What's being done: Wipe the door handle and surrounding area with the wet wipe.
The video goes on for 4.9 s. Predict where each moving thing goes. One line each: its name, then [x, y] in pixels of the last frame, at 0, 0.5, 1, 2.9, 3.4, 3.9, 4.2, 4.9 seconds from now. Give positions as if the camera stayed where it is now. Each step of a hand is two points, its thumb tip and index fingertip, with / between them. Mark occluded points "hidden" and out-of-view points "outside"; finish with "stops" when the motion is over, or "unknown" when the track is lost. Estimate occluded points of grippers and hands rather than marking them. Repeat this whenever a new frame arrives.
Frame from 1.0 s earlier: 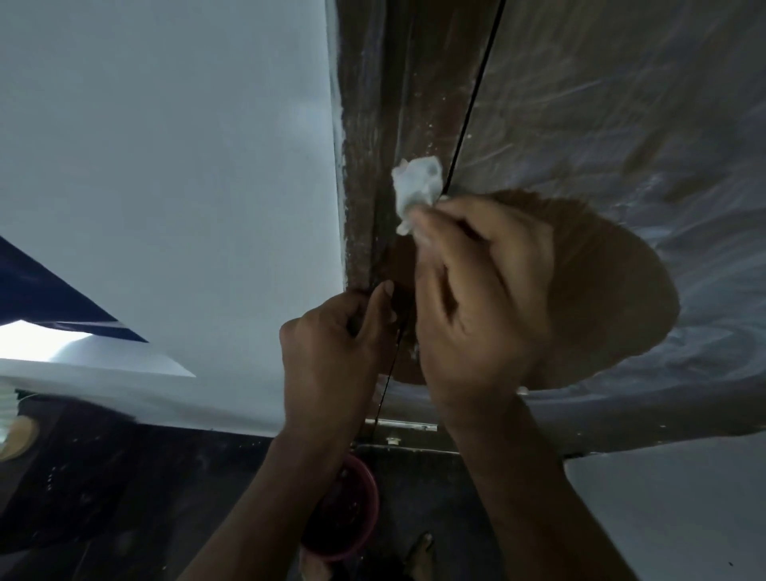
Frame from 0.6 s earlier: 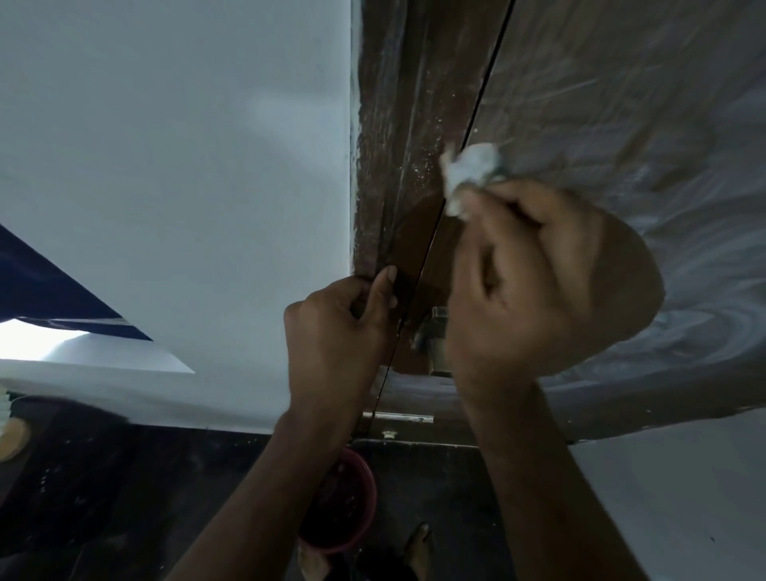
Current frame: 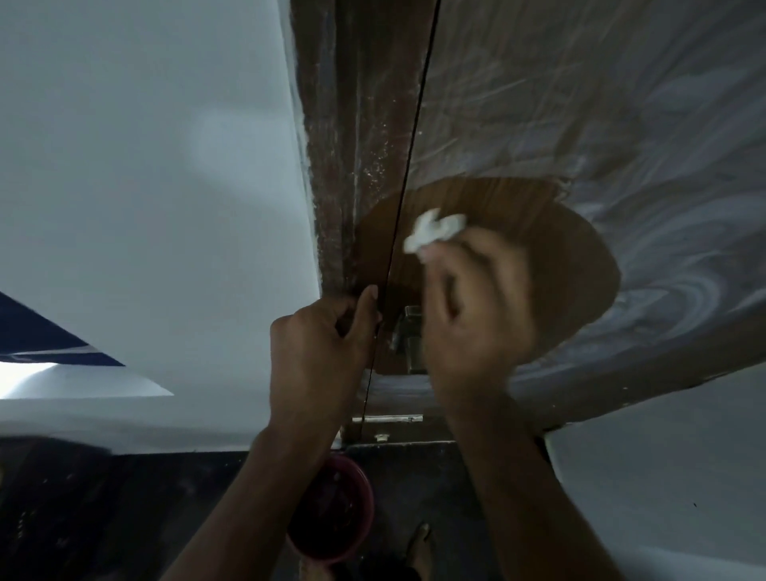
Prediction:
crumpled white wet wipe: [433, 230] [481, 227] [557, 336] hidden hidden [483, 382] [481, 381] [475, 364]
left hand: [372, 289]/[376, 320] [390, 305]/[388, 335] [390, 327]/[391, 347] [360, 392]/[368, 394] [373, 395]/[381, 387] [406, 384]/[401, 399] [408, 384]/[405, 391] [393, 374]/[405, 376]
right hand: [445, 247]/[451, 241] [485, 249]/[491, 238] [548, 340]/[556, 340] unknown

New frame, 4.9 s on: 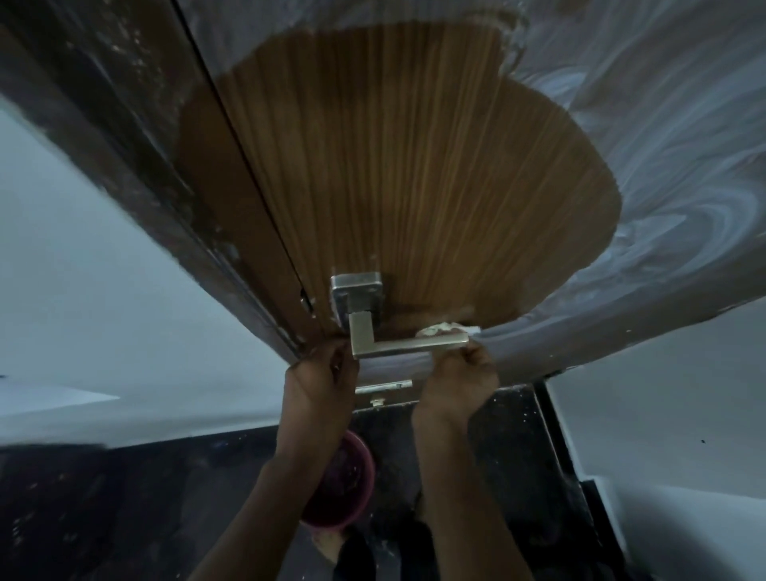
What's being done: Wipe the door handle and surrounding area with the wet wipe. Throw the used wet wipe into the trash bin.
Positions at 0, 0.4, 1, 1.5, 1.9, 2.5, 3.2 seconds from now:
crumpled white wet wipe: [448, 329] [419, 328] [315, 336] [314, 334] [311, 338] [320, 373] [281, 516]
left hand: [347, 354]/[360, 355] [325, 353]/[337, 352] [271, 363]/[284, 355] [263, 368]/[275, 364] [275, 364]/[284, 364] [256, 392]/[270, 387] outside/[227, 569]
right hand: [437, 344]/[443, 331] [405, 344]/[416, 334] [298, 348]/[306, 346] [297, 347]/[305, 343] [297, 352]/[303, 345] [316, 382]/[332, 364] [278, 515]/[285, 522]

